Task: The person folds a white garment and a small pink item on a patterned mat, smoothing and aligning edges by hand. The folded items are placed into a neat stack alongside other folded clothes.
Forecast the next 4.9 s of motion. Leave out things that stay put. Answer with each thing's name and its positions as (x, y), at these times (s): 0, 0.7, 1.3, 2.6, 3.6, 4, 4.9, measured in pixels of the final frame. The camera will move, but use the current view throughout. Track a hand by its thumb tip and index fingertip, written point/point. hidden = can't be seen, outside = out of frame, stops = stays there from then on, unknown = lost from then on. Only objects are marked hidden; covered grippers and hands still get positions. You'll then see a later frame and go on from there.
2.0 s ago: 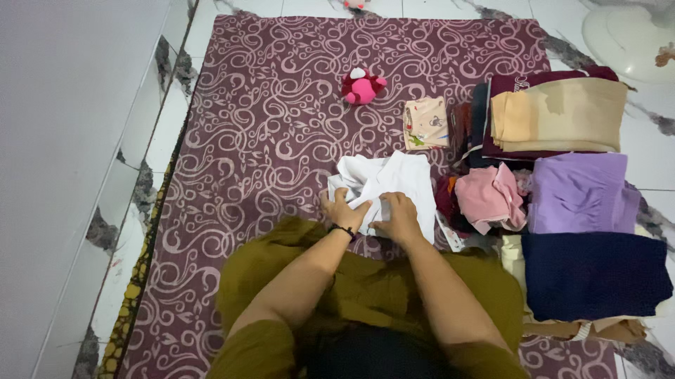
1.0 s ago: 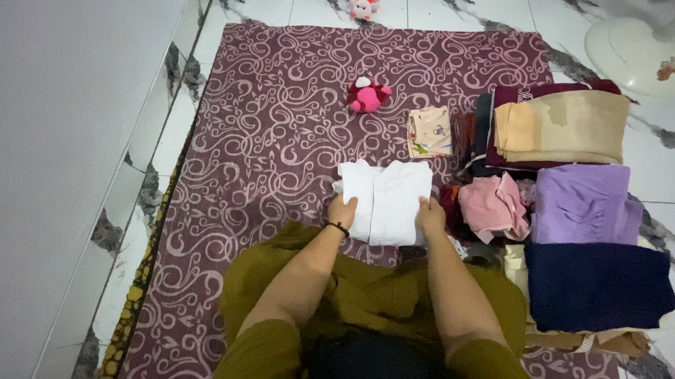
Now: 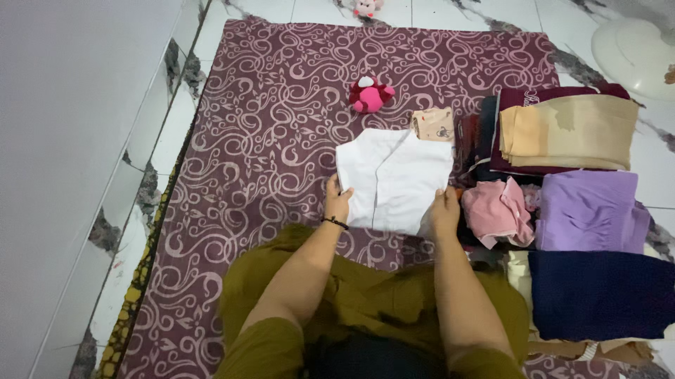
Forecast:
white garment: (393, 182) (392, 205) (390, 211) (382, 211) (387, 217) (388, 215) (406, 136)
left hand: (354, 191)/(343, 176) (353, 196)/(347, 185) (350, 192)/(344, 188) (377, 217)/(368, 196) (356, 194)/(353, 185) (346, 179)/(345, 177) (381, 36)/(372, 17)
right hand: (438, 193)/(437, 189) (438, 195)/(435, 199) (438, 194)/(435, 198) (412, 195)/(418, 188) (407, 208)/(414, 200) (424, 222)/(414, 210) (416, 248)/(409, 229)

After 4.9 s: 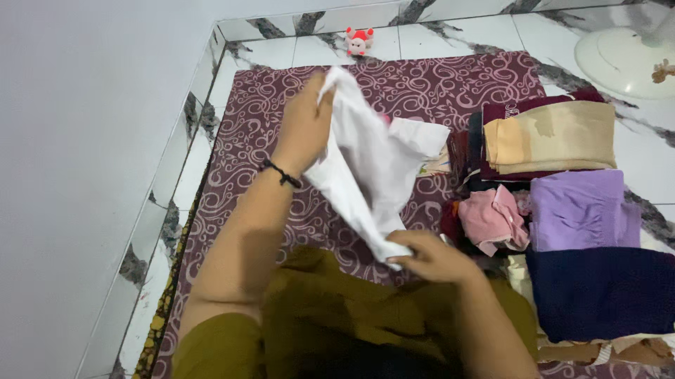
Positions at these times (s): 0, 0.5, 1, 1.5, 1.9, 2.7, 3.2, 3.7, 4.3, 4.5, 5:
white garment: (369, 163) (369, 195) (322, 203) (310, 194) (312, 208) (304, 200) (321, 214) (382, 209) (408, 223) (410, 228) (410, 233)
left hand: (333, 85)/(325, 70) (344, 162)/(349, 146) (209, 150)/(200, 144) (169, 181)/(154, 178) (171, 242)/(165, 251) (179, 248)/(165, 250) (207, 245)/(198, 239) (265, 223)/(273, 203) (331, 276)/(337, 272) (345, 287)/(347, 269) (358, 299)/(356, 284)
right hand: (395, 265)/(388, 248) (396, 204)/(402, 181) (403, 216)/(402, 208) (443, 137)/(438, 123) (375, 234)/(362, 222) (404, 173)/(396, 161) (446, 207)/(446, 197) (583, 162)/(580, 159) (602, 176)/(600, 173) (603, 186)/(602, 184) (602, 190)/(602, 186)

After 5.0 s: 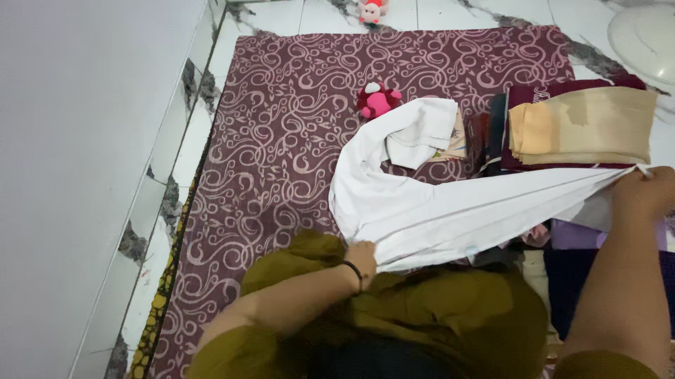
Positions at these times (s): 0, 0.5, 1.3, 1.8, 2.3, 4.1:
white garment: (427, 211) (415, 169) (337, 71) (314, 72) (339, 98) (399, 225)
left hand: (368, 274)/(367, 258) (253, 183)/(245, 170) (75, 6)/outside outside outside (358, 340)/(366, 337)
right hand: (642, 177)/(642, 172) (604, 149)/(613, 132) (432, 55)/(435, 37) outside outside unknown

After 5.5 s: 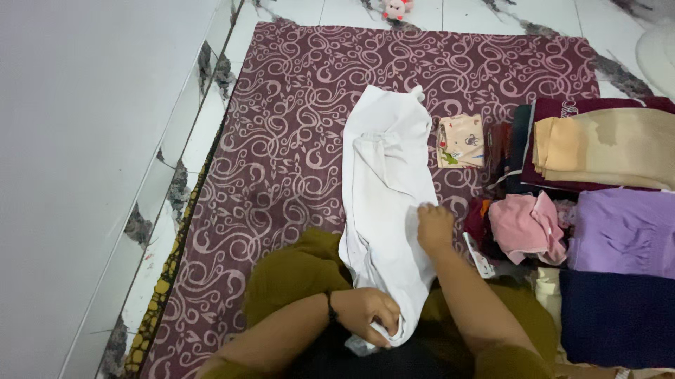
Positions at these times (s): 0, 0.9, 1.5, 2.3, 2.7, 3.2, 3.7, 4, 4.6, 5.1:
white garment: (388, 211) (386, 201) (388, 198) (392, 183) (390, 180) (394, 186) (394, 202) (396, 200) (387, 179) (395, 176)
left hand: (385, 350)/(390, 340) (376, 330)/(383, 329) (384, 293)/(381, 291) (378, 229)/(365, 215) (368, 217)/(358, 209) (368, 221)/(344, 205) (362, 211)/(343, 185) (389, 241)/(401, 230) (347, 178)/(362, 186) (366, 200)/(362, 194)
right hand: (421, 222)/(419, 214) (393, 177)/(391, 155) (412, 273)/(396, 262) (414, 229)/(418, 216) (420, 227)/(422, 214) (399, 277)/(381, 237) (408, 281)/(387, 263) (410, 275)/(392, 264) (398, 175)/(397, 163) (428, 198)/(448, 192)

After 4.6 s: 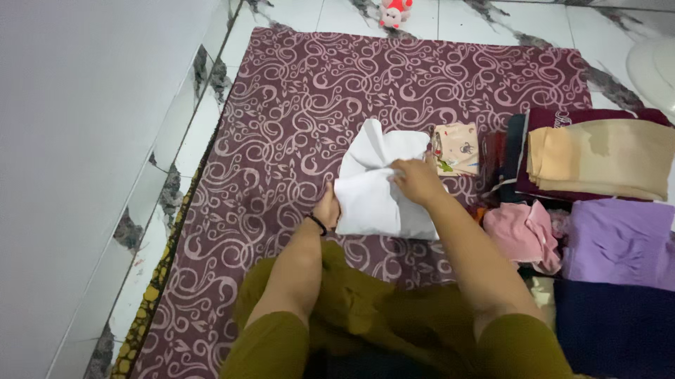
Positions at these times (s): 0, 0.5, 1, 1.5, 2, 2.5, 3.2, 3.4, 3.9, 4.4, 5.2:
white garment: (383, 187) (390, 184) (389, 191) (392, 188) (393, 194) (389, 206) (390, 222) (392, 223) (387, 216) stops
left hand: (342, 186)/(358, 194) (361, 207)/(357, 202) (356, 221)/(340, 219) (352, 221)/(347, 225) (349, 236)/(330, 225) (352, 245)/(333, 226) (366, 249)/(344, 229) (369, 227)/(350, 226) (356, 223)/(341, 202) (388, 268)/(378, 221) (382, 280)/(379, 221)
right hand: (393, 185)/(393, 173) (423, 207)/(443, 202) (420, 226)/(437, 218) (441, 228)/(444, 234) (442, 240)/(450, 241) (432, 250)/(446, 247) (423, 254)/(436, 247) (426, 233)/(434, 236) (426, 235)/(447, 226) (396, 234)/(402, 212) (394, 261)/(407, 219)

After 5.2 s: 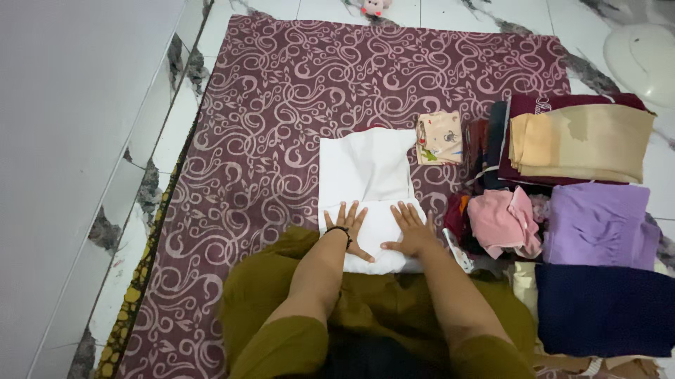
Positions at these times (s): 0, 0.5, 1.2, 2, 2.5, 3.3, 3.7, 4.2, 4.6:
left hand: (370, 267)/(366, 210) (371, 266)/(366, 210) (344, 277)/(367, 217) (372, 269)/(367, 211) (374, 240)/(359, 205) (371, 228)/(353, 205) (368, 226)/(359, 203) (367, 221)/(348, 198) (368, 225)/(359, 200)
right hand: (382, 249)/(393, 207) (418, 274)/(402, 216) (412, 274)/(406, 216) (388, 224)/(391, 203) (373, 229)/(376, 206) (400, 222)/(407, 201) (372, 226)/(376, 203) (396, 221)/(403, 201) (376, 229)/(381, 205)

